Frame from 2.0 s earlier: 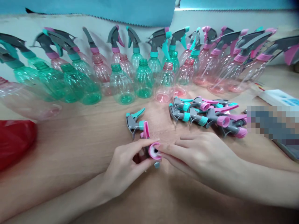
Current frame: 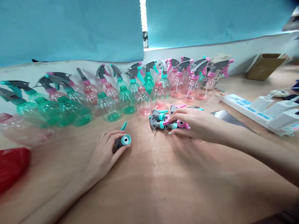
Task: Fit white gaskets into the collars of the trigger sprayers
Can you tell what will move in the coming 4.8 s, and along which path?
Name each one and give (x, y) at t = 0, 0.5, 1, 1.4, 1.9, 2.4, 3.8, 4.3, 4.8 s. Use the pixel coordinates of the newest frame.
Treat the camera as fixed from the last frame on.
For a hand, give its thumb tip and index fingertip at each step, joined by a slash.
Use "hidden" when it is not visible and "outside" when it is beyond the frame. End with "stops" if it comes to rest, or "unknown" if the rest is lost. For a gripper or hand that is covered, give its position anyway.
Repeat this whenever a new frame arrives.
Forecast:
teal and grey trigger sprayer: (122, 140) (133, 151) (130, 150) (129, 150) (133, 152) (130, 152) (131, 152) stops
white ring gasket: (126, 140) (138, 153) (134, 153) (133, 152) (136, 155) stops
left hand: (126, 144)/(126, 137) (142, 157)/(141, 149) (139, 154)/(137, 148) (137, 154)/(137, 147) (139, 157)/(139, 152) (139, 157)/(138, 152) (138, 155)/(135, 151) (138, 156)/(135, 154) (139, 157)/(136, 154)
right hand: (172, 131)/(170, 124) (150, 153)/(158, 158) (152, 176)/(157, 175) (143, 163)/(146, 169) (142, 158)/(143, 156) (137, 174)/(144, 174) (137, 187)/(137, 161) (141, 174)/(146, 165) (142, 175)/(145, 165)

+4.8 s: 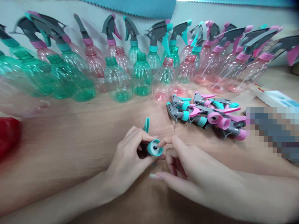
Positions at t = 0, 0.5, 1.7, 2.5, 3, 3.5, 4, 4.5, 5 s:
teal and grey trigger sprayer: (151, 146) (158, 147) (159, 147) (158, 143) (158, 143) (157, 141) (156, 140) (157, 141) (157, 143)
white ring gasket: (156, 148) (160, 151) (163, 149) (162, 146) (163, 145) (163, 143) (169, 134) (158, 143) (158, 146)
left hand: (158, 151)/(155, 148) (163, 156)/(166, 148) (164, 157)/(171, 147) (157, 150)/(167, 136) (158, 149)/(167, 143) (156, 146)/(164, 134) (156, 149)/(160, 138) (160, 153)/(160, 140) (159, 153)/(162, 141)
right hand: (164, 177)/(169, 166) (173, 148)/(169, 156) (170, 153)/(178, 155) (173, 152)/(178, 160) (169, 142)/(171, 153) (168, 147)/(163, 146) (177, 136)/(179, 146) (164, 143)/(161, 147) (167, 151)/(161, 153)

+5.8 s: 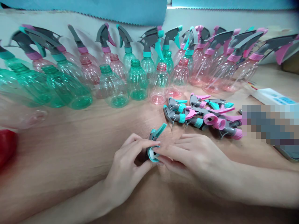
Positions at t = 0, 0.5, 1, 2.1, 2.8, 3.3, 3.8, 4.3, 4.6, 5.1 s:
pink and grey trigger sprayer: (205, 118) (205, 118) (205, 118) (205, 118) (205, 118) (205, 118) (221, 119) (203, 114) (205, 117) (212, 116)
teal and grey trigger sprayer: (153, 149) (153, 150) (153, 150) (149, 151) (151, 149) (160, 143) (208, 116) (196, 105) (194, 105) (203, 108)
white ring gasket: (154, 154) (154, 155) hidden hidden (153, 154) (159, 145) (209, 119) (197, 107) (193, 106) (198, 108)
pile of pink and teal trigger sprayers: (202, 115) (202, 115) (202, 115) (202, 115) (202, 115) (202, 115) (216, 112) (205, 113) (206, 111) (209, 112)
left hand: (156, 156)/(160, 147) (157, 157)/(160, 147) (158, 157)/(162, 148) (156, 157)/(158, 151) (157, 157)/(160, 150) (162, 148)/(169, 137) (201, 122)/(208, 106) (196, 114)/(197, 100) (195, 112)/(194, 98) (197, 121)/(197, 104)
right hand: (162, 156)/(163, 162) (164, 156)/(164, 162) (167, 153)/(160, 159) (162, 161)/(156, 159) (162, 161)/(158, 155) (196, 147)/(196, 143) (231, 135)/(227, 109) (210, 102)/(199, 94) (213, 113)/(205, 100) (225, 143)/(230, 113)

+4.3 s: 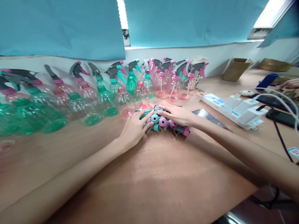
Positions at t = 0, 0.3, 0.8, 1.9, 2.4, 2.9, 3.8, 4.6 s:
teal and grey trigger sprayer: (152, 116) (152, 116) (158, 118) stops
pink and grey trigger sprayer: hidden hidden (180, 133) (163, 144) (123, 146) (108, 148) (105, 157) (103, 158)
white ring gasket: hidden hidden hidden hidden hidden (109, 150) (106, 160) (105, 160)
left hand: (152, 123)/(154, 112) (153, 121)/(153, 111) (155, 129)/(154, 115) unknown
right hand: (159, 113)/(157, 107) (163, 121)/(163, 111) (173, 143)/(174, 119) (164, 147)/(159, 145) (125, 156)/(115, 150) (111, 158)/(102, 149) (118, 161)/(107, 159) (95, 218)/(106, 182)

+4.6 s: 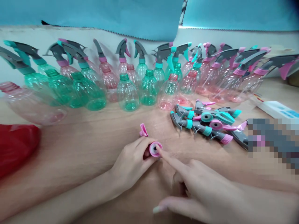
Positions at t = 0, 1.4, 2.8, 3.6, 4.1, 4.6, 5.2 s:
pink and grey trigger sprayer: (152, 146) (152, 149) (153, 150) (162, 150) (159, 149) (167, 171) (163, 161)
white ring gasket: (155, 149) (154, 152) (156, 152) (167, 155) (160, 153) (174, 171) (171, 161)
left hand: (157, 152)/(159, 146) (159, 152)/(156, 150) (159, 151)/(154, 153) (163, 161)/(165, 151) (160, 155)/(162, 148) (167, 176)/(177, 166) (161, 169)/(166, 156)
right hand: (159, 211)/(158, 173) (163, 199)/(163, 170) (160, 169)/(162, 158) (178, 141)/(175, 151) (169, 149)/(167, 152) unknown

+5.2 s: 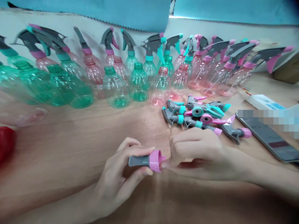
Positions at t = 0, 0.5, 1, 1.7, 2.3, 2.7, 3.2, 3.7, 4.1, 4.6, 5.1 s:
pink and grey trigger sprayer: (149, 161) (146, 151) (147, 153) (146, 151) (150, 153) (148, 152) (149, 150) (148, 149) (145, 152) (147, 155) (151, 158)
white ring gasket: (158, 160) (155, 152) (156, 152) (157, 151) (161, 153) (158, 152) (159, 149) (157, 145) (158, 146) (153, 156) (155, 162)
left hand: (148, 169)/(153, 155) (145, 159)/(148, 148) (145, 160)/(148, 150) (144, 156)/(147, 144) (148, 160)/(153, 155) (146, 157)/(147, 154) (145, 156)/(149, 152) (144, 155)/(149, 150) (145, 158)/(150, 137) (150, 160)/(158, 151) (150, 162)/(161, 151)
right hand: (170, 161)/(181, 174) (174, 158)/(188, 169) (166, 151)/(162, 151) (166, 152)/(160, 152) (175, 149)/(177, 166) (168, 151)/(173, 163) (167, 147)/(166, 156) (164, 151)/(160, 151) (167, 152)/(169, 160) (163, 156)/(165, 156) (166, 163)/(167, 175)

